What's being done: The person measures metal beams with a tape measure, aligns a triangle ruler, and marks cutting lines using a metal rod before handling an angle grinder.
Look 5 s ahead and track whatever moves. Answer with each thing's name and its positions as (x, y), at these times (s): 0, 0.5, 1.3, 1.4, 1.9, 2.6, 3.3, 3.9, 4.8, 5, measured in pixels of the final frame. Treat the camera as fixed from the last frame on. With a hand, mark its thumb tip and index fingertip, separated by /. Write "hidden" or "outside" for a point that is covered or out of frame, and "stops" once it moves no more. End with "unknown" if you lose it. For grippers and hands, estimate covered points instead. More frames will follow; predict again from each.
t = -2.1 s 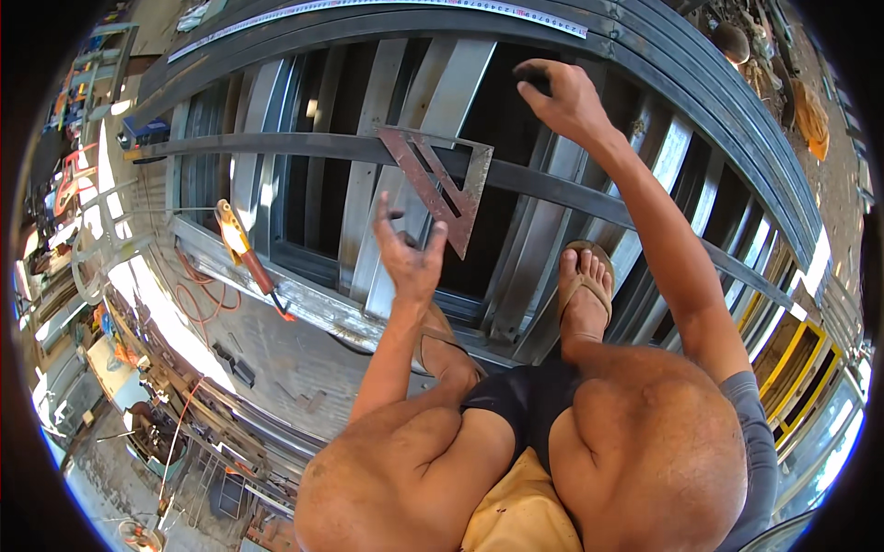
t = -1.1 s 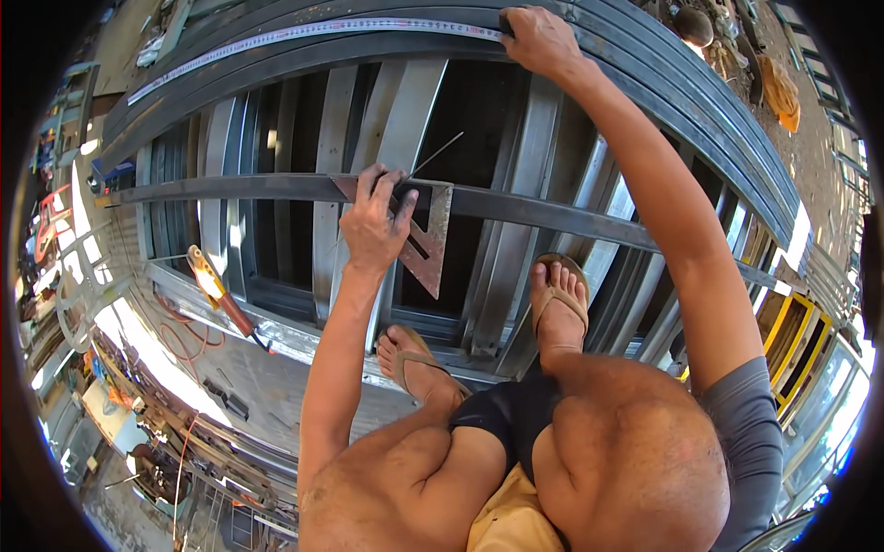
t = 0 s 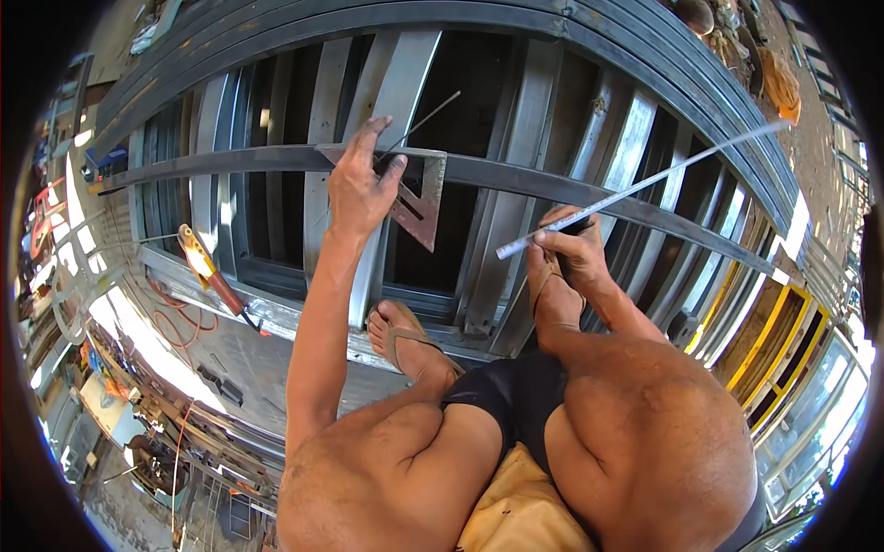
white measuring tape strip: (652, 179) (635, 201) (647, 191) (650, 189) (634, 209) (623, 206) stops
thin metal rod: (407, 134) (414, 138) (425, 144) (422, 142) (416, 134) stops
left hand: (399, 151)/(389, 118) (427, 166)/(417, 134) (425, 152)/(411, 129) (426, 153)/(410, 131) stops
right hand: (536, 237)/(542, 227) (526, 216)/(531, 210) (581, 164)/(592, 154) (589, 165)/(597, 155) (574, 176)/(582, 171) (571, 179)/(577, 172) stops

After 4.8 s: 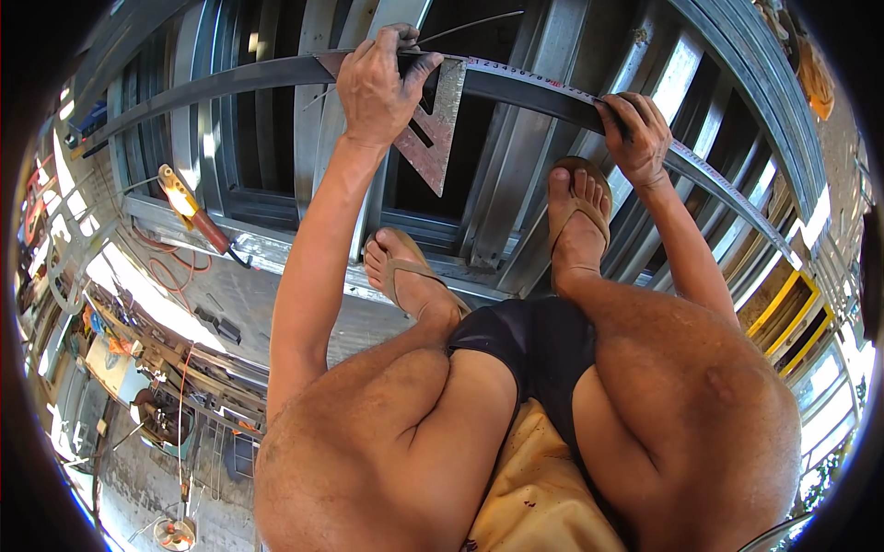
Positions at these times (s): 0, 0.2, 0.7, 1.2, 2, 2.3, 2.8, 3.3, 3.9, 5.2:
thin metal rod: (423, 40) (423, 40) (422, 40) (421, 40) (412, 37) (418, 34) (433, 36) (488, 41) (738, 69) (560, 166)

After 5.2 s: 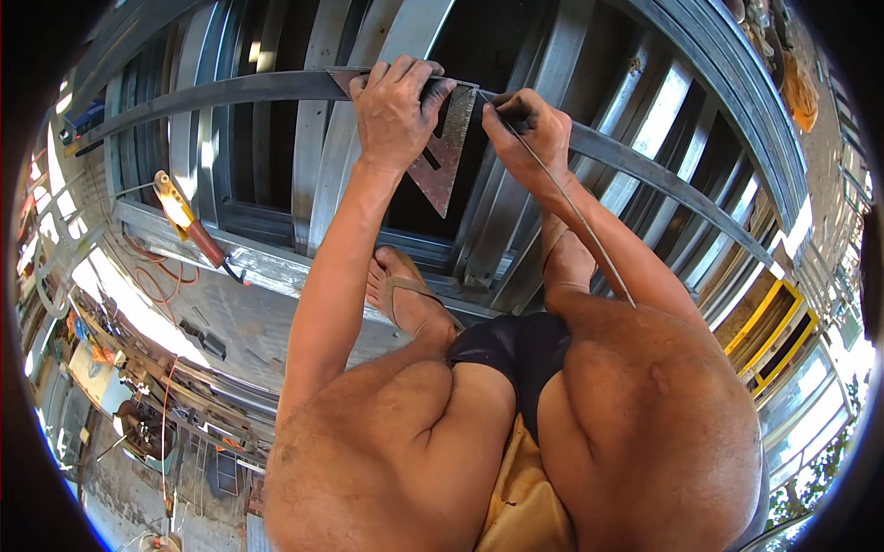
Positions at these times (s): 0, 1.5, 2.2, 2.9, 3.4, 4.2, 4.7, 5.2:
thin metal rod: (559, 190) (603, 165) (572, 196) (557, 196) (595, 200) (571, 187) (550, 202) (554, 195)
right hand: (486, 109)/(502, 113) (496, 105)/(503, 109) (488, 117)/(495, 117) (486, 107)/(498, 112) (493, 122)/(506, 125) (491, 103)/(500, 108) (486, 111)/(498, 114) (471, 165)/(482, 163)

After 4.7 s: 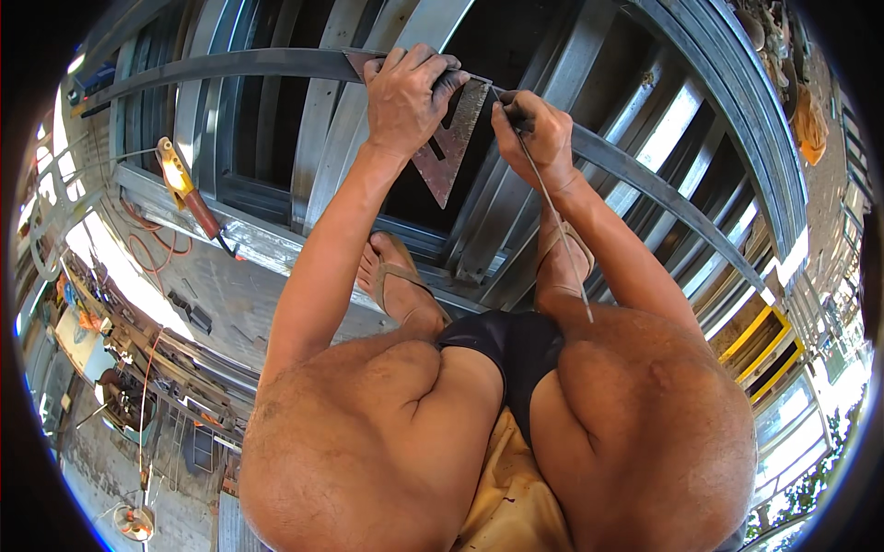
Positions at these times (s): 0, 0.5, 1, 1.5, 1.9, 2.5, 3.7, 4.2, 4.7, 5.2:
triangular metal speed square: (442, 127) (438, 125) (443, 124) (442, 128) (412, 116) (370, 200) (344, 144) outside (427, 73) (426, 58)
thin metal rod: (550, 203) (554, 197) (559, 192) (623, 208) (592, 182) (511, 201) (501, 165) (491, 168) (486, 178) (495, 185)
long dark steel square tube: (486, 99) (486, 99) (486, 99) (486, 99) (474, 92) (446, 99) (440, 74) (440, 74) (461, 82) (477, 88)
left hand: (463, 76)/(451, 65) (462, 75)/(452, 65) (466, 73)/(453, 64) (464, 74)/(451, 67) (430, 61)/(426, 48) (380, 132)/(376, 117) (364, 69)/(351, 61) outside (416, 132)/(436, 89) (403, 124)/(436, 75)
right hand: (496, 107)/(508, 112) (475, 159)/(486, 158) (499, 98)/(509, 106) (506, 157)/(512, 156) (535, 119)/(550, 104) (520, 156)/(543, 122) (510, 127)/(542, 97) (513, 122)/(543, 107) (515, 130)/(540, 100) (516, 128)/(539, 95)

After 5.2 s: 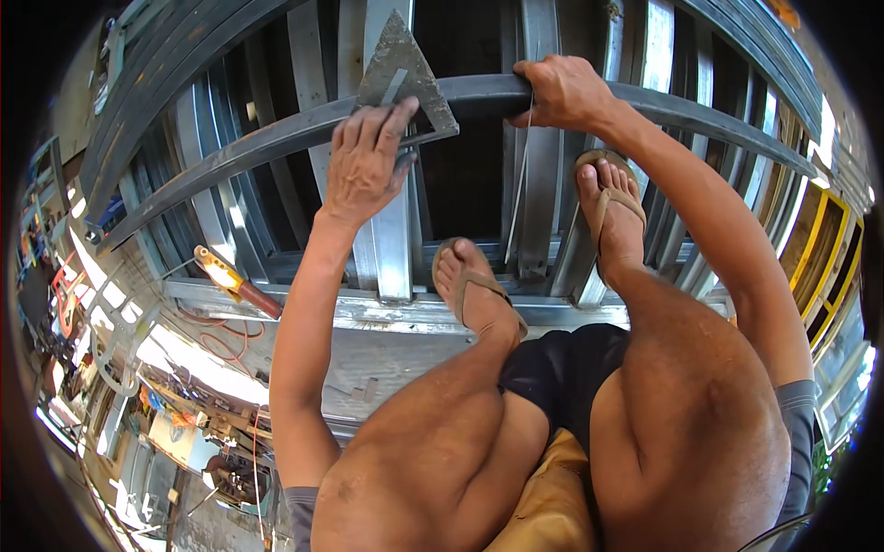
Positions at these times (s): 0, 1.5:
triangular metal speed square: (401, 90) (478, 100)
thin metal rod: (521, 179) (574, 178)
long dark steel square tube: (463, 95) (521, 107)
left hand: (410, 157)/(416, 102) (444, 148)/(464, 60)
right hand: (517, 117)/(524, 76) (581, 135)/(579, 94)

